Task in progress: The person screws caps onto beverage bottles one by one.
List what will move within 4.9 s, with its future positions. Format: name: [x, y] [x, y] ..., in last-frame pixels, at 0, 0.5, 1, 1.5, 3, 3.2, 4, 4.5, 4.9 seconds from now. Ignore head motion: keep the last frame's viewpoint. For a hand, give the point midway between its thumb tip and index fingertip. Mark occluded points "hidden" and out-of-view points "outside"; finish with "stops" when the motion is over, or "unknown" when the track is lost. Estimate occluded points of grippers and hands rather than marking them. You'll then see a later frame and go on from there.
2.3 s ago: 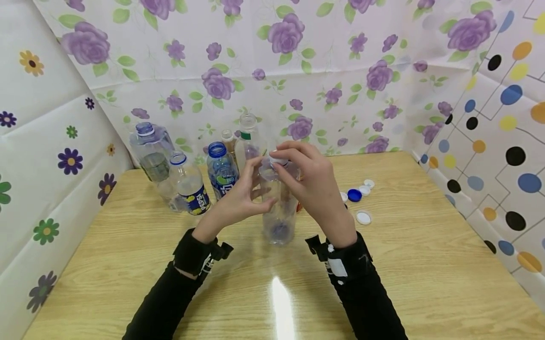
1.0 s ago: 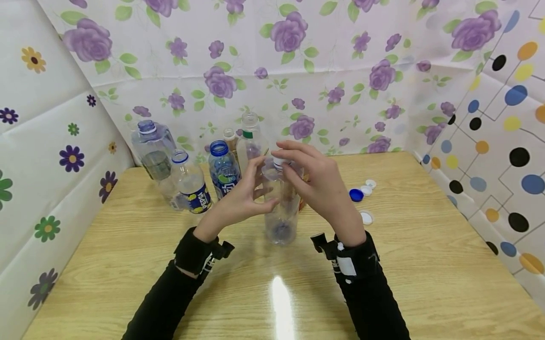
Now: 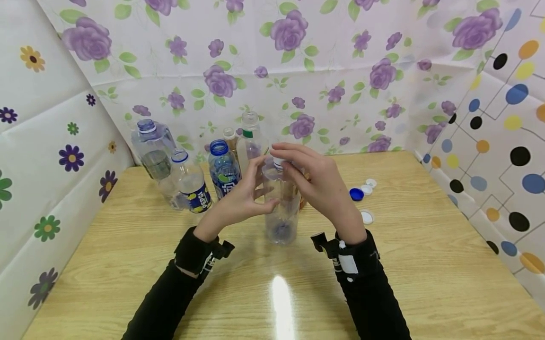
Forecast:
right hand: [274, 160] [274, 158] [275, 158] [274, 159] [280, 160] [279, 161] [278, 166] stops

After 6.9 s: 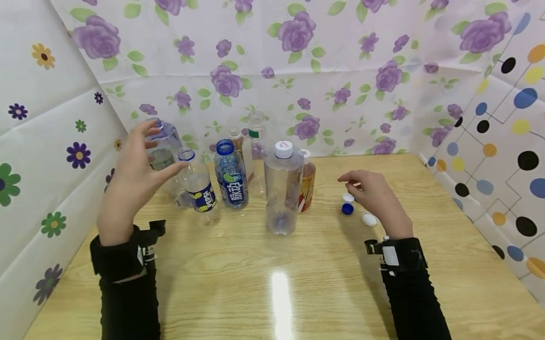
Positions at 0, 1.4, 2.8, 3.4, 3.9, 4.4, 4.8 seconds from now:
small bottle with blue and yellow lemon label: [199, 190] [199, 190] [283, 235] [280, 228] [275, 221] [272, 213] [271, 214]
left hand: [174, 144] [194, 169] [281, 212] [278, 205] [273, 201] [271, 189] [268, 189]
right hand: [337, 182] [337, 184] [340, 183] [339, 185] [339, 185] [338, 186] [336, 197]

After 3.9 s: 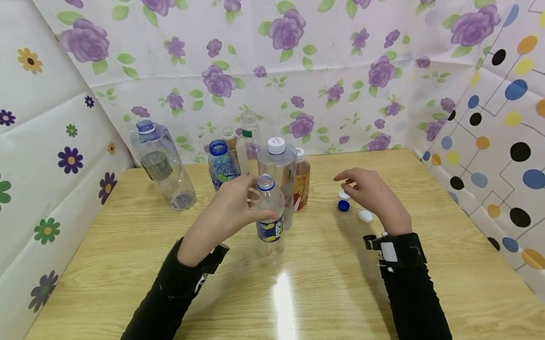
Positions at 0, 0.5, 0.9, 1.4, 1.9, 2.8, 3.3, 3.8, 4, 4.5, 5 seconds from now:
small blue bottle cap: [343, 206] [343, 206] [343, 206] [343, 204] [342, 205] [342, 199] [339, 190] [337, 177] [335, 173] [320, 175] [297, 179]
left hand: [267, 200] [265, 189] stops
right hand: [334, 183] [333, 184] [332, 194] [332, 202] [333, 207] [331, 201] [328, 191] [328, 180] [326, 175] [312, 175] [291, 180]

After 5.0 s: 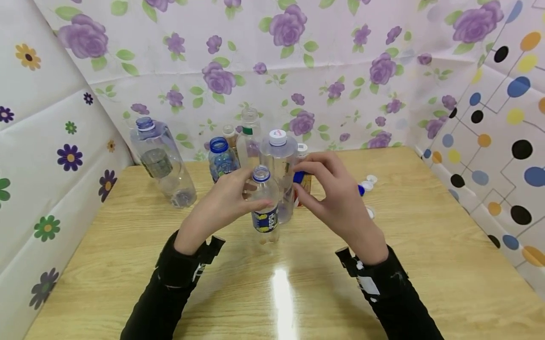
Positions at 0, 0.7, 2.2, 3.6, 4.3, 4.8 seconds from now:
small blue bottle cap: [298, 177] [266, 161] [259, 170] stops
right hand: [292, 178] [263, 167] [255, 175] [253, 177] [255, 178] [257, 179]

